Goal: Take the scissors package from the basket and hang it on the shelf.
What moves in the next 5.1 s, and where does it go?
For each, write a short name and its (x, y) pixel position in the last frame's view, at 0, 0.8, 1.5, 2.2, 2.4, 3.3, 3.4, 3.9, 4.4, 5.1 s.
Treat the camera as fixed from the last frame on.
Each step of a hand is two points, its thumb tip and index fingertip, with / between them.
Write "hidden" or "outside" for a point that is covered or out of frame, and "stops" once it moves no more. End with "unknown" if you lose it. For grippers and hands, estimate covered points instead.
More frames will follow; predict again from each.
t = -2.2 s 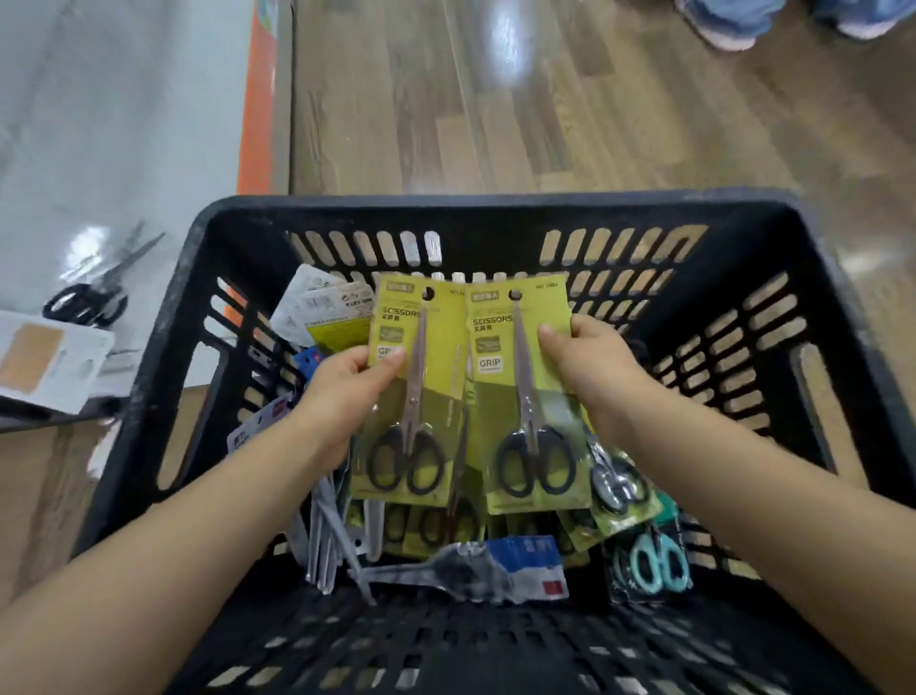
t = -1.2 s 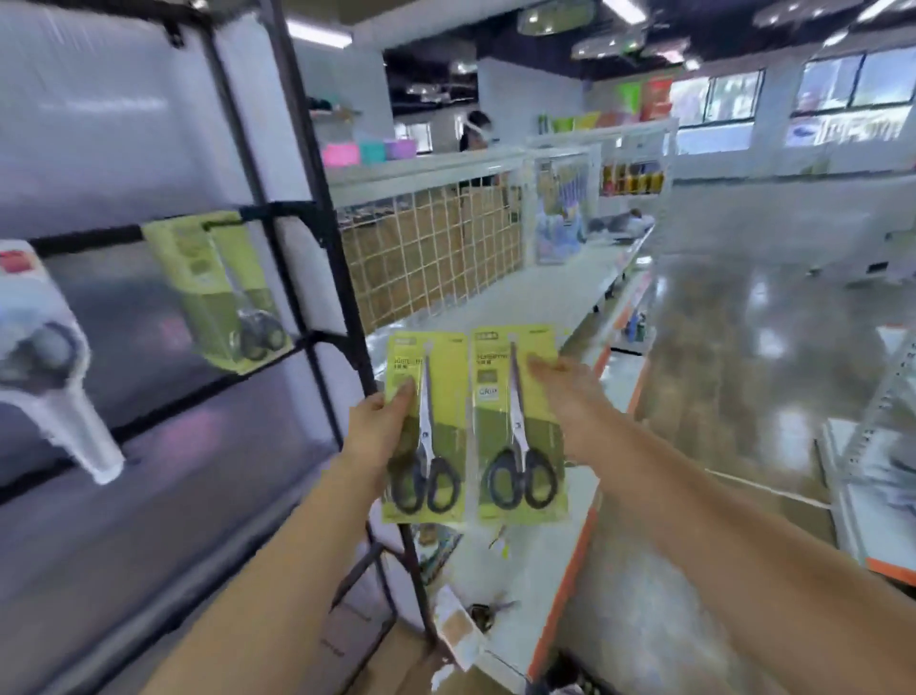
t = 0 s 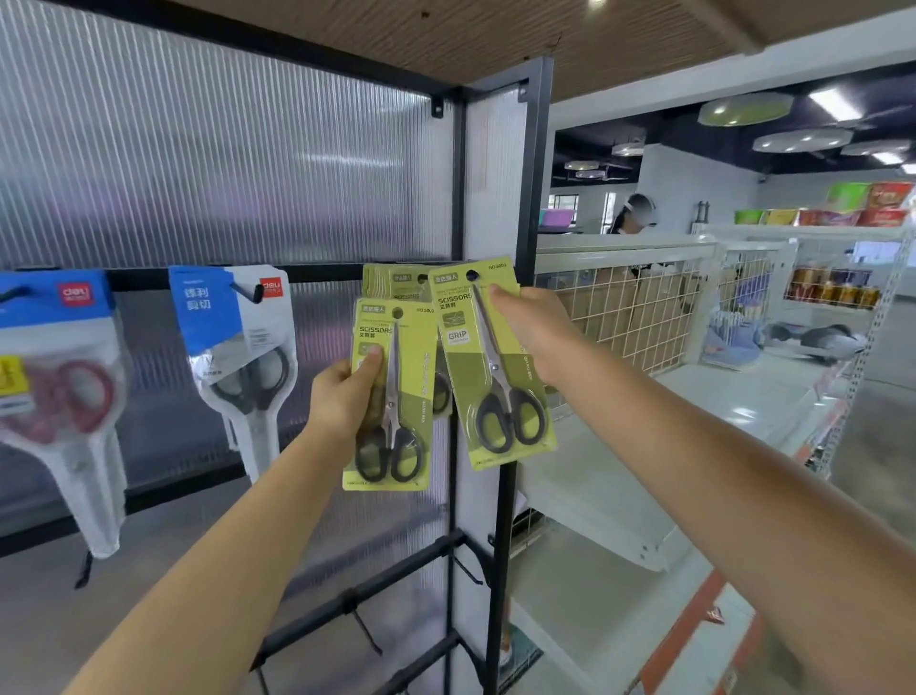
yellow-green scissors package: (492, 363) (420, 341) (426, 332) (426, 332) (426, 332) hidden hidden hidden hidden hidden
yellow-green scissors package: (391, 394) (358, 414) (449, 438) (477, 360) (474, 365) (431, 343) (432, 343) (430, 348) (430, 348) hidden
left hand: (378, 345)/(375, 373) (344, 363)/(347, 390) (435, 389)/(427, 426) (452, 392)/(454, 401) (450, 396)/(443, 409) (416, 373)/(407, 391) (415, 373)/(407, 391) (429, 411)/(416, 365) (668, 678)/(663, 600) outside
right hand: (494, 282)/(515, 286) (439, 289)/(445, 315) (475, 336)/(479, 352) (487, 256)/(488, 263) (480, 264)/(483, 270) (438, 267)/(446, 266) (446, 274)/(450, 264) (511, 363)/(521, 324) (741, 635)/(757, 587) outside

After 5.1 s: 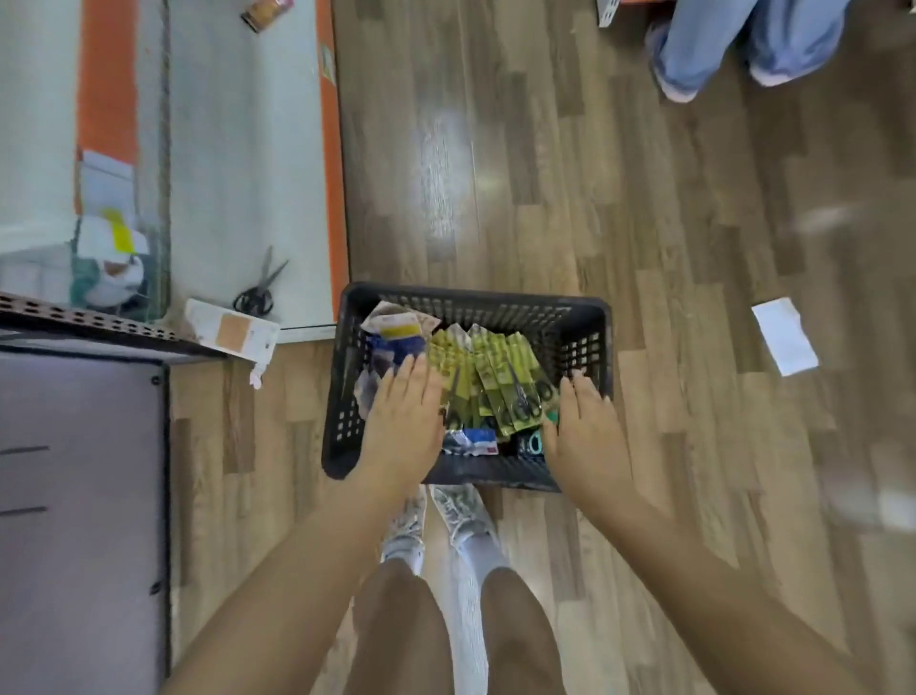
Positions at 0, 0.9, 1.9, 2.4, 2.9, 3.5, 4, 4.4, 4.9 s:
yellow-green scissors package: hidden hidden (532, 392) (536, 381) (533, 380) (522, 379) (489, 390) (495, 390) (512, 388)
yellow-green scissors package: hidden hidden (489, 389) (497, 387) (492, 386) (467, 385) (441, 389) (442, 387) (424, 381)
left hand: (425, 442)/(421, 390) (488, 405)/(480, 372) (488, 381)/(478, 348) (519, 400)/(491, 357) (516, 398)/(486, 357) (485, 395)/(473, 348) (463, 389)/(446, 349) (461, 391)/(444, 352) (455, 385)/(435, 338)
right hand: (549, 443)/(568, 399) (521, 399)/(538, 374) (501, 375)/(522, 352) (515, 366)/(536, 344) (509, 366)/(530, 343) (500, 368)/(519, 344) (468, 382)/(481, 350) (474, 384)/(489, 350) (487, 382)/(498, 337)

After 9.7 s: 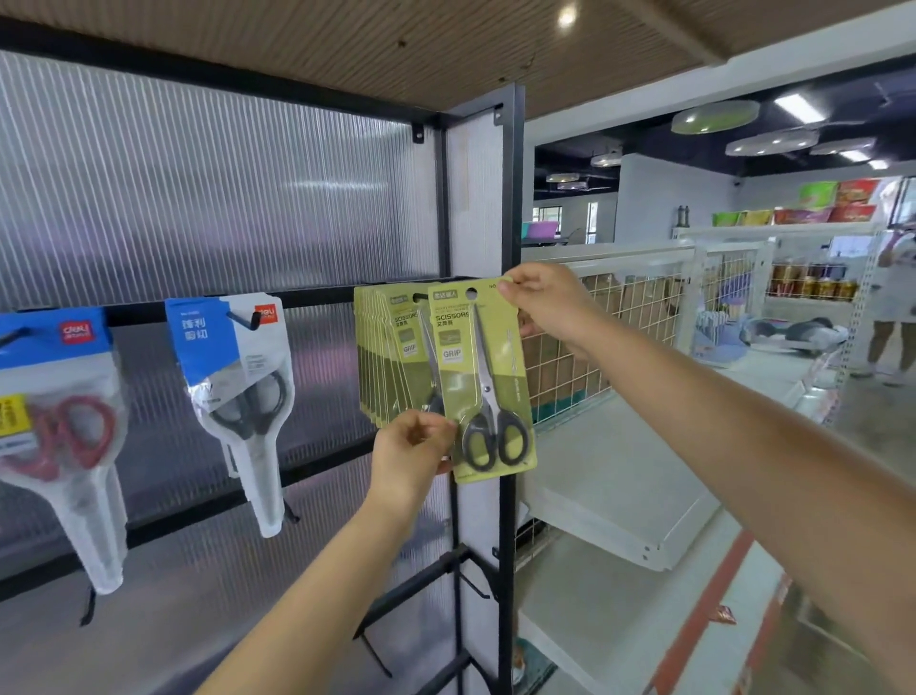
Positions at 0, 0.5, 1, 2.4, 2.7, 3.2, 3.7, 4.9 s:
yellow-green scissors package: (482, 380) (460, 379) (438, 367) hidden hidden hidden hidden hidden
left hand: (449, 425)/(451, 430) (430, 411)/(427, 425) (405, 398)/(405, 413) outside outside outside outside outside
right hand: (498, 283)/(494, 284) (468, 290)/(467, 293) (453, 301)/(448, 288) outside outside outside outside outside

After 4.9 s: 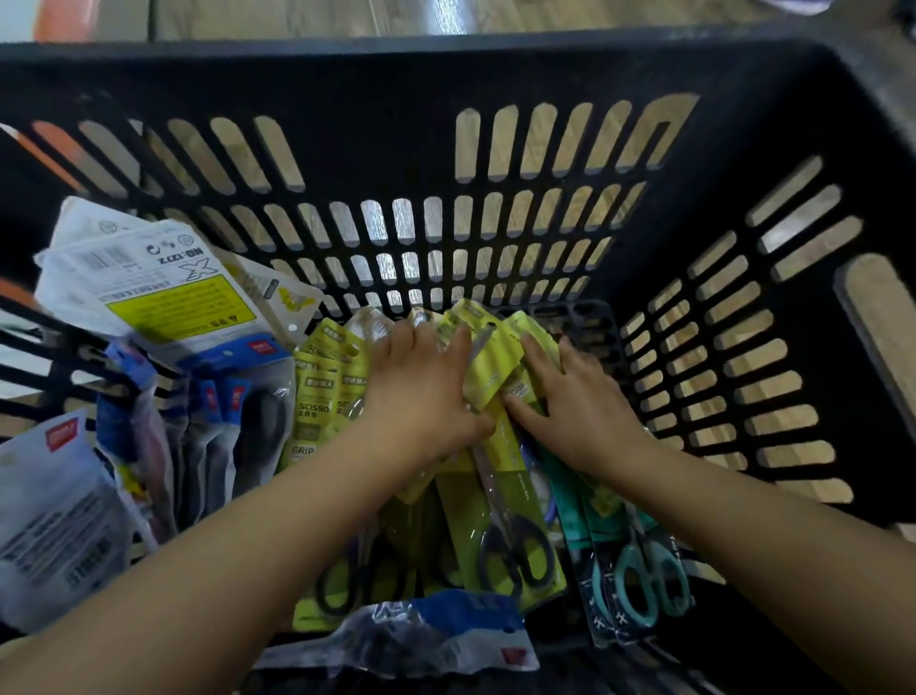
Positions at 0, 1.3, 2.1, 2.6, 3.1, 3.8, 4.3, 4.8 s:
yellow-green scissors package: (437, 394) (356, 420) hidden hidden hidden hidden hidden hidden
left hand: (494, 407)/(465, 311) (429, 423)/(403, 342) unknown
right hand: (503, 393)/(526, 324) (513, 414)/(508, 343) unknown

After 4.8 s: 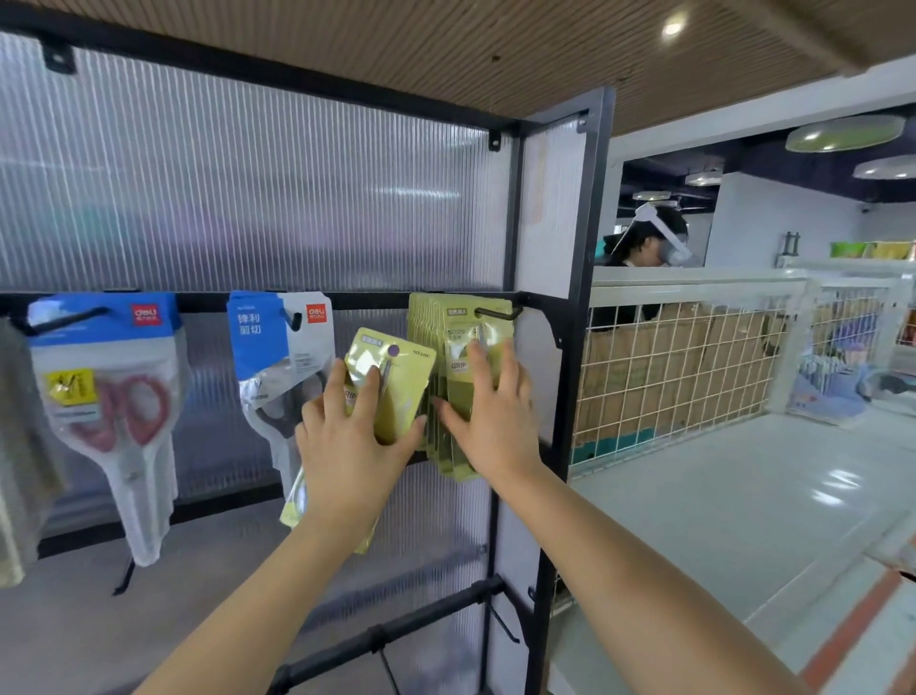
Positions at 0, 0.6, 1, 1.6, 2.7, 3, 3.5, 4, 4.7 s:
yellow-green scissors package: (479, 384) (473, 353) (473, 353) (473, 353) hidden hidden hidden hidden hidden
yellow-green scissors package: (361, 434) (428, 448) (504, 440) (522, 405) (492, 391) (496, 401) hidden hidden hidden
left hand: (422, 413)/(371, 372) (489, 451)/(453, 396) (519, 453)/(487, 407) (488, 443)/(484, 463) (482, 441)/(472, 452) (750, 634)/(710, 573) outside outside outside
right hand: (436, 398)/(474, 338) (497, 384)/(498, 395) (544, 353)/(541, 366) (540, 300)/(535, 299) (590, 383)/(609, 332) (820, 617)/(842, 545) outside unknown

